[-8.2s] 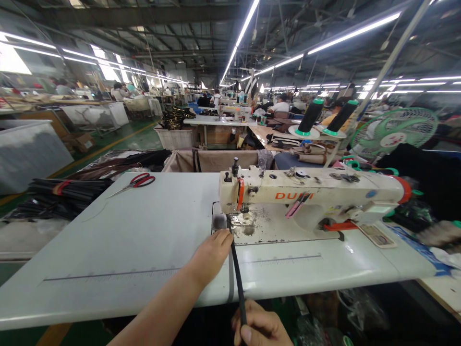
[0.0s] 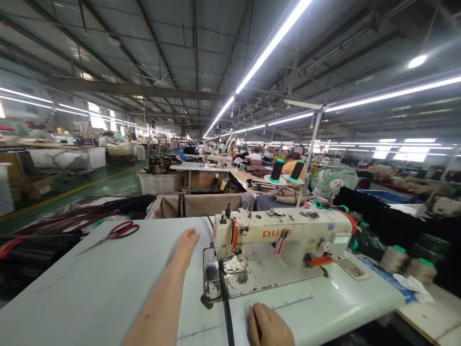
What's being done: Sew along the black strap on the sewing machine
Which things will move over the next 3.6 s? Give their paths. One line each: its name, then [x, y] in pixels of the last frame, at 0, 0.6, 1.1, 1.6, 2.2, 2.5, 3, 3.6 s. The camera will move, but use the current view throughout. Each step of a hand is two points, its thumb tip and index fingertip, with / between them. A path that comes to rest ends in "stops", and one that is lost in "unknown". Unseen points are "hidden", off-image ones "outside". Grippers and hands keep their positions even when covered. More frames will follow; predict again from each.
pink thread snips: [280, 243] [280, 243] [280, 243] [280, 243] [278, 243] [274, 262] [232, 272] [225, 266]
left hand: [201, 228]/[198, 231] [220, 241]/[221, 236] [226, 235]/[231, 234] [227, 252]/[228, 251] [223, 257]/[226, 262] [220, 250]/[228, 246] [225, 250]/[228, 251] [226, 245]/[229, 247]
right hand: [253, 309]/[253, 321] [253, 309]/[254, 324] [254, 309]/[253, 323] [271, 279]/[268, 282] [281, 238]/[282, 243] [273, 256]/[268, 262] [236, 272]/[238, 276] [228, 268]/[234, 270]

